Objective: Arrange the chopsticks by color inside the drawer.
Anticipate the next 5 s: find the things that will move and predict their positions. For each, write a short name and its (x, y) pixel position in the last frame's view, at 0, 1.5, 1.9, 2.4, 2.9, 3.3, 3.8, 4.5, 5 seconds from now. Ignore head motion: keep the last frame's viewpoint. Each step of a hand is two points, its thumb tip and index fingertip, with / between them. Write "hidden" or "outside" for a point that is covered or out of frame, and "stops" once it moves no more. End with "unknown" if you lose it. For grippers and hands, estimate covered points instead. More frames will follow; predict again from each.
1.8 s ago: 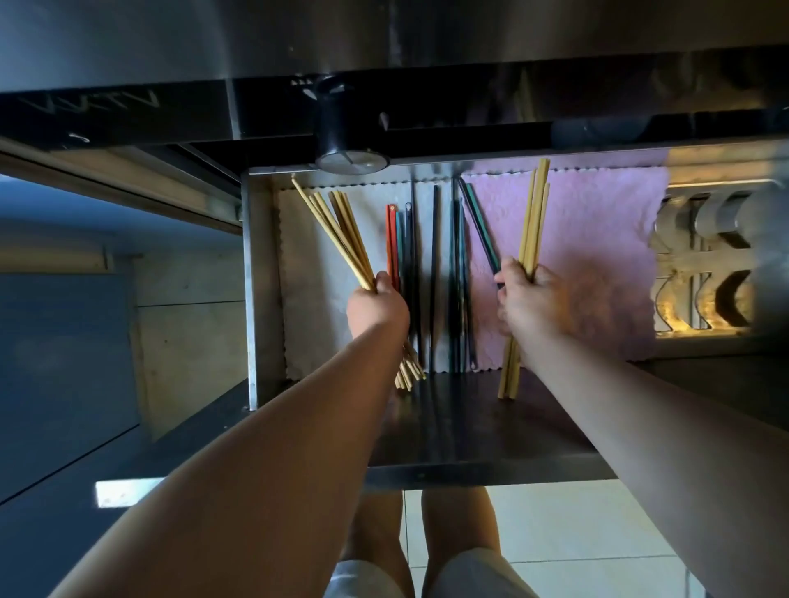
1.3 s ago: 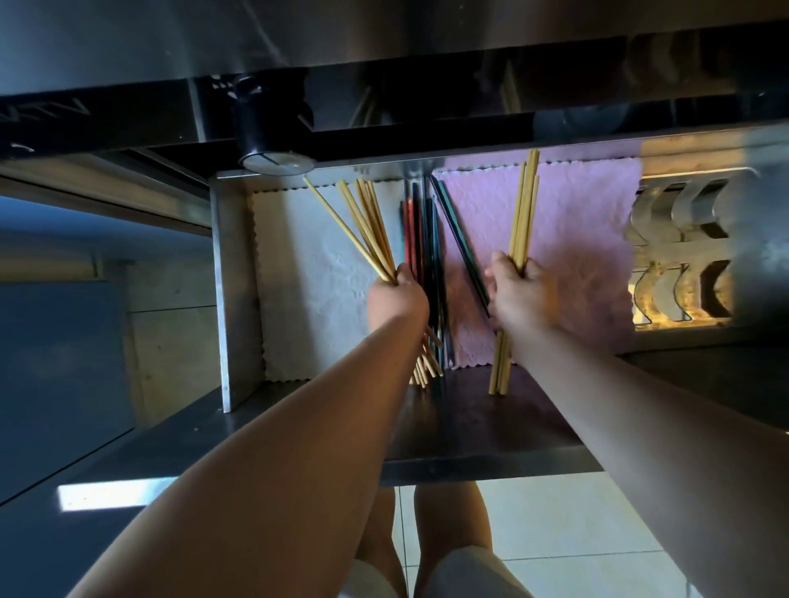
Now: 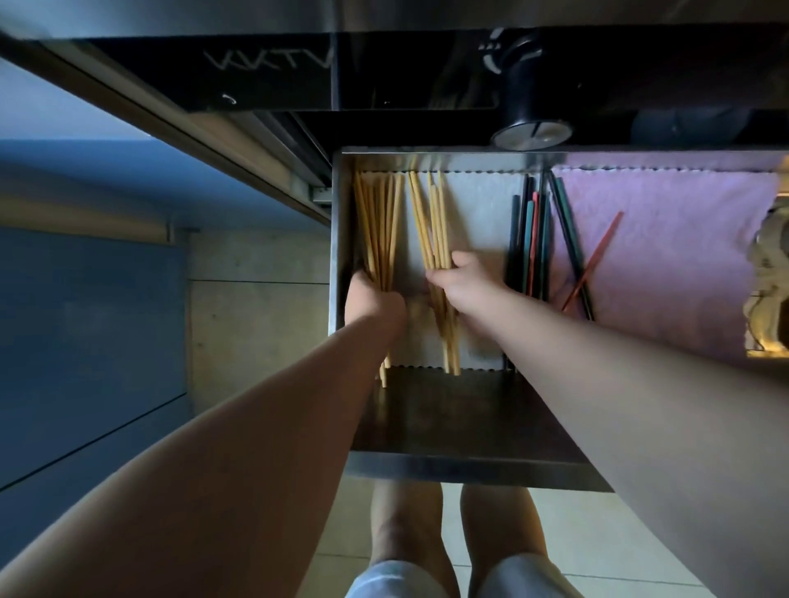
small bunch of wooden chopsticks: (440, 271) (424, 266) (421, 267) (422, 267) (422, 268) (428, 266) (431, 266) (428, 266) (413, 266)
short wooden chopstick: hidden hidden hidden (413, 273) (413, 274) (408, 275) (405, 273) (474, 280) (453, 283)
left hand: (386, 301)/(373, 276) (400, 324)/(403, 255) (401, 329)/(388, 263) (395, 325)/(401, 255) (397, 329)/(396, 264) (390, 350)/(390, 287) (389, 359)/(394, 301) (415, 330)/(448, 273) (398, 321)/(421, 256)
right hand: (423, 270)/(426, 264) (449, 260)/(441, 244) (435, 278)/(423, 253) (444, 275)/(426, 259) (430, 272)/(417, 259) (412, 268)/(415, 282) (408, 264)/(416, 264) (471, 274)/(474, 292) (450, 288)/(456, 304)

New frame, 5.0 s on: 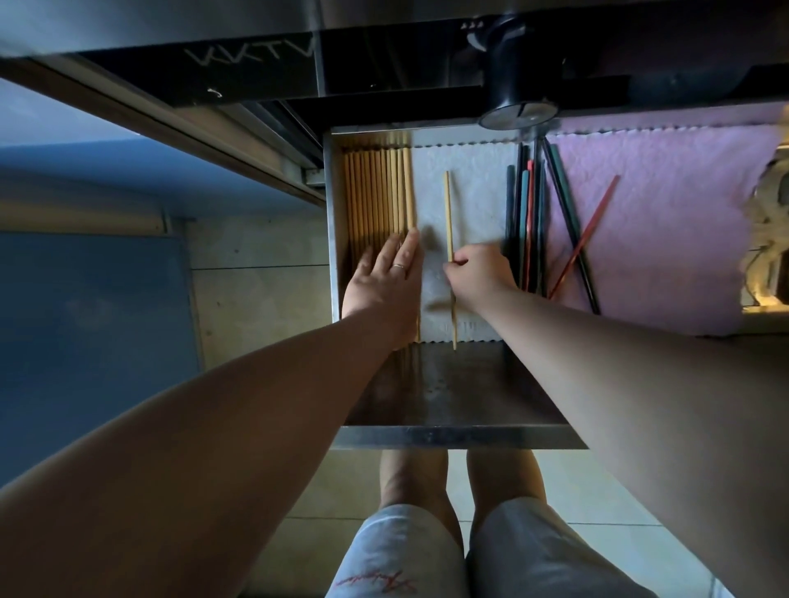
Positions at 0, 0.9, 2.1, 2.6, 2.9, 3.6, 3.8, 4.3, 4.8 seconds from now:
short wooden chopstick: (451, 259) (412, 253) stops
black chopstick with gold tip: hidden hidden (535, 241) (535, 241) (535, 241) (522, 240) (498, 249) (477, 252) (480, 251)
left hand: (399, 300)/(418, 234) (391, 309)/(409, 242) (527, 285)/(509, 265) (508, 280)/(504, 279) (487, 278)/(480, 267) (509, 266)/(511, 267) (490, 262)/(490, 266) (471, 264)/(473, 272) (472, 262)/(477, 269)
right hand: (449, 264)/(455, 280) (428, 261)/(417, 248) (604, 269)/(585, 259) (604, 263)/(592, 255) (576, 256)/(566, 250) (568, 266)/(552, 266) (552, 254)/(531, 240) (528, 250)/(526, 250) (524, 235)/(528, 241)

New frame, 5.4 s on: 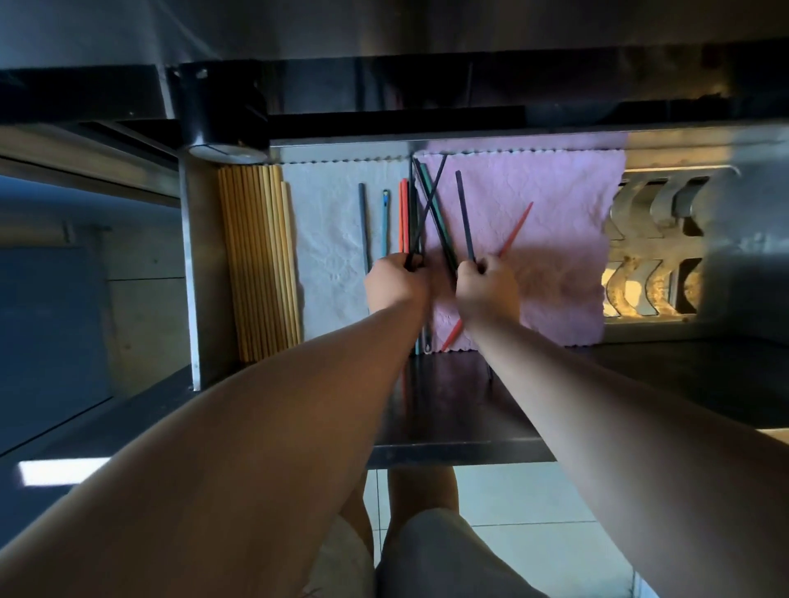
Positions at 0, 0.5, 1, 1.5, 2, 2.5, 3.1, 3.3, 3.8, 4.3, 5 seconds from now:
black chopstick with gold tip: (412, 253) (397, 259) (379, 256) (339, 268) (348, 275) (363, 271) (307, 264) (300, 269) (301, 262) stops
black chopstick: (418, 253) (411, 254) (385, 258) (343, 269) (353, 272) (365, 271) (300, 264) (299, 269) (294, 263) stops
black chopstick: (472, 265) (468, 263) (464, 265) (452, 255) (454, 258) (455, 250) (370, 260) (355, 265) (335, 263) (305, 260) (306, 259)
black chopstick: (449, 250) (449, 250) (449, 250) (449, 250) (447, 250) (451, 256) (373, 260) (357, 265) (338, 266) (310, 261) (313, 261)
left hand: (424, 269)/(426, 266) (403, 273)/(404, 278) (390, 263)/(386, 268) (346, 277)/(351, 274) (361, 288)/(364, 271) (379, 280)/(384, 270) (297, 285)/(315, 275) (307, 299)/(308, 282) (289, 306)/(283, 254) (277, 323)/(301, 256) (278, 324)/(302, 261)
right hand: (472, 264)/(468, 280) (465, 266)/(460, 279) (460, 264)/(456, 278) (444, 253)/(447, 246) (446, 255)/(455, 250) (452, 248)/(458, 267) (367, 251)/(354, 268) (345, 261)/(345, 275) (344, 270)/(341, 261) (322, 275)/(315, 269) (331, 305)/(312, 306)

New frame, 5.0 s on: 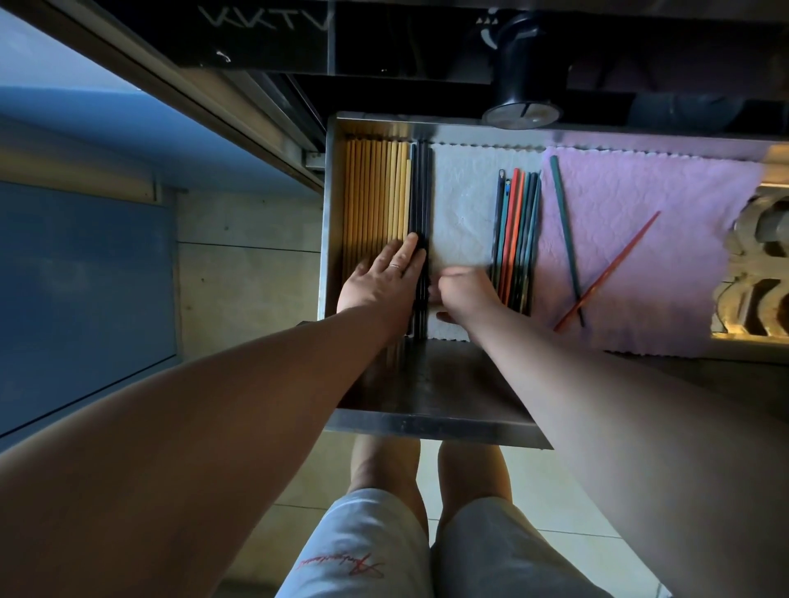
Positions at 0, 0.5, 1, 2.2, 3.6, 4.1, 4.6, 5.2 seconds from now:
green chopstick: (568, 242) (568, 242) (572, 245) (589, 220) (578, 249) (567, 251) (554, 247) (576, 243)
bunch of teal and blue chopsticks: (526, 254) (526, 254) (526, 254) (526, 254) (512, 256) (504, 250) (475, 255) (504, 258)
dark pointed chopstick: hidden hidden (537, 262) (537, 262) (537, 262) (537, 262) (536, 262) (572, 265)
left hand: (390, 300)/(421, 241) (453, 297)/(471, 260) (497, 279)/(483, 265) (495, 264)/(493, 267) (523, 265)/(522, 265) (517, 254)/(517, 262) (480, 256)/(486, 261) (527, 262)/(522, 263)
right hand: (446, 287)/(424, 287) (520, 265)/(496, 263) (573, 282)/(555, 272) (585, 246)/(584, 253) (561, 247)/(543, 264) (552, 258)/(548, 280) (533, 252)/(544, 253) (575, 253)/(568, 265)

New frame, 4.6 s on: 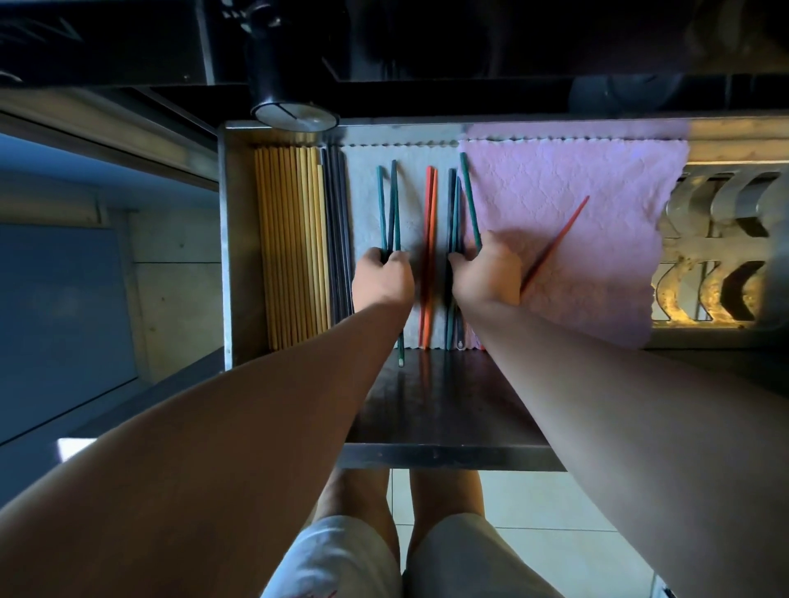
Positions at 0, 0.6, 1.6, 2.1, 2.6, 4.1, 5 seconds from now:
green chopstick: (478, 244) (494, 239) (488, 240) (407, 250) (385, 251) stops
bunch of teal and blue chopsticks: (392, 259) (425, 259) (422, 251) (362, 256) (370, 255) stops
dark pointed chopstick: (460, 261) (490, 262) (491, 265) (411, 267) (387, 259) stops
left hand: (397, 259)/(404, 265) (448, 262)/(444, 264) (426, 253)/(429, 265) (374, 274)/(374, 263) (351, 284)/(344, 259) (335, 298)/(354, 234) (337, 298)/(356, 237)
right hand: (457, 251)/(469, 251) (494, 250)/(488, 263) (476, 235)/(465, 262) (395, 234)/(397, 256) (393, 262)/(395, 251) (389, 256)/(394, 258) (385, 250)/(381, 251)

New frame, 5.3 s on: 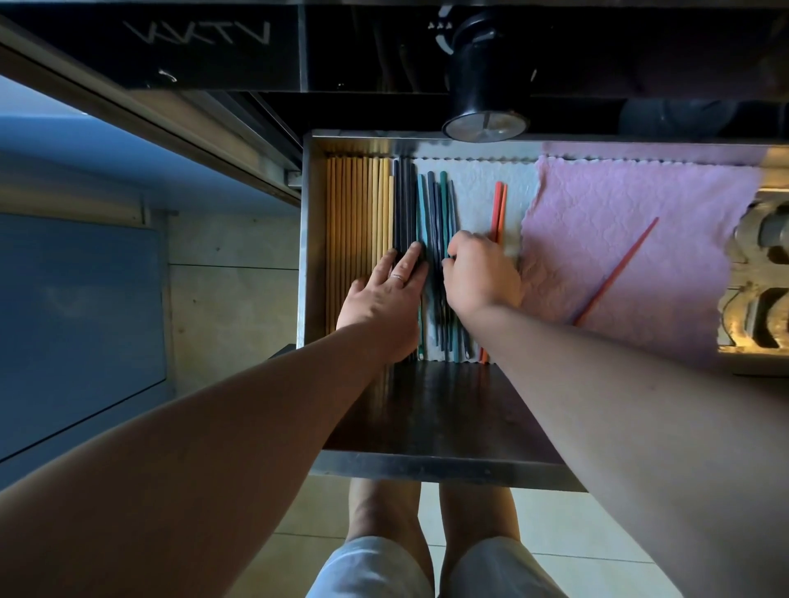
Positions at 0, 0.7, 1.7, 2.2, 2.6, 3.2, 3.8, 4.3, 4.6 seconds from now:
green chopstick: (450, 264) (461, 250) (430, 263) stops
left hand: (400, 310)/(424, 252) (401, 314)/(431, 259) (398, 310)/(419, 250) (400, 304)/(423, 241) (397, 307)/(426, 244) (398, 307)/(427, 243) (406, 296)/(436, 244) (415, 292)/(438, 248) (417, 297)/(440, 252)
right hand: (459, 252)/(456, 250) (459, 238)/(459, 236) (434, 258)/(444, 263) (442, 291)/(440, 305) (444, 304)/(439, 315) (443, 310)/(435, 322) (469, 256)/(468, 253) (476, 256)/(466, 250) (456, 246)/(463, 247)

